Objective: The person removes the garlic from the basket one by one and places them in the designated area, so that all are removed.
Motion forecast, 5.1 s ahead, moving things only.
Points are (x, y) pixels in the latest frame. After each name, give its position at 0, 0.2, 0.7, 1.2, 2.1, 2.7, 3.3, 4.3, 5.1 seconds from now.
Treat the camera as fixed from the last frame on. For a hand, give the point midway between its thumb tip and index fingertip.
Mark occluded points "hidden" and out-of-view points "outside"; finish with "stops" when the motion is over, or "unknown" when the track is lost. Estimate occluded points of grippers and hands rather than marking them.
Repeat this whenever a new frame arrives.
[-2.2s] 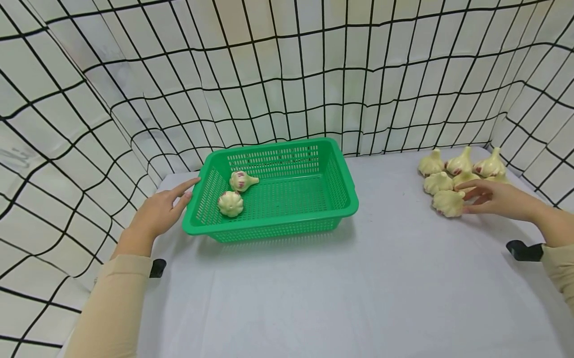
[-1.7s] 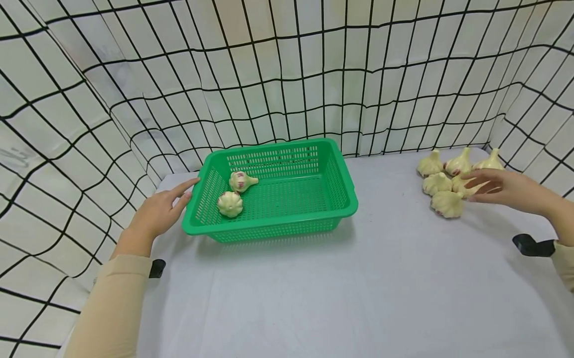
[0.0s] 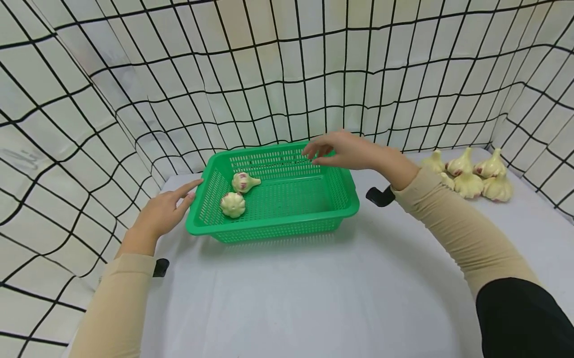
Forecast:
white garlic bulb: (232, 205) (232, 205) (232, 205) (232, 205) (235, 204) (245, 208) (256, 205) (262, 195) (279, 173)
right hand: (299, 162) (284, 158) (262, 164) (245, 179) (229, 202) (230, 206) (236, 206) (249, 197) (267, 180)

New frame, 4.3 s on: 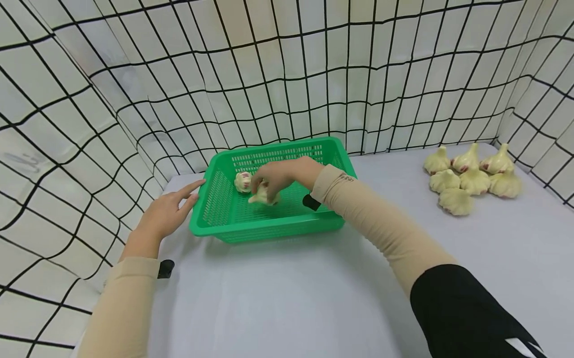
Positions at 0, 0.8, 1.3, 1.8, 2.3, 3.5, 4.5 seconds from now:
white garlic bulb: (265, 195) (282, 172) (311, 169) (356, 172) (397, 171) (491, 173) (492, 202)
right hand: (251, 197) (270, 180) (300, 178) (344, 179) (381, 178) (477, 173) (478, 197)

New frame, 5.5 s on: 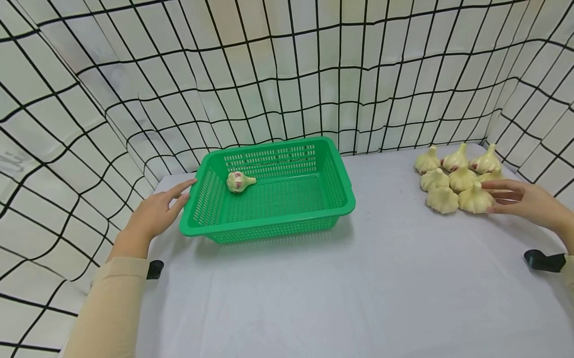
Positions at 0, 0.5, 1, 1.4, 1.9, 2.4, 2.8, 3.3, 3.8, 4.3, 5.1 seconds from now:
right hand: (466, 198) (476, 184) (461, 170) (428, 162) (368, 149) (314, 139) (290, 134) (263, 136) (237, 162) (227, 174) (227, 184)

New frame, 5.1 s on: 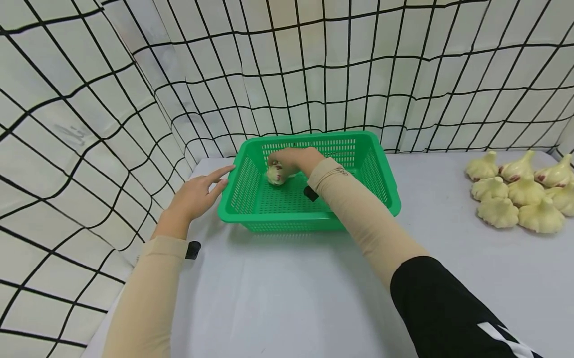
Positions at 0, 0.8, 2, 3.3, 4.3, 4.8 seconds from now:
white garlic bulb with purple markings: (276, 174) (283, 180) (303, 182) (306, 171) (350, 152) (414, 152)
right hand: (263, 173) (270, 179) (278, 183) (286, 169) (333, 155) (399, 154)

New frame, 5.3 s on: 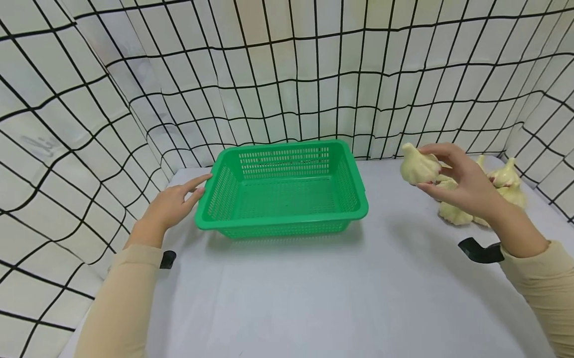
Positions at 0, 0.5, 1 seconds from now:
white garlic bulb with purple markings: (420, 167) (461, 173) (498, 181)
right hand: (410, 170) (450, 177) (479, 182)

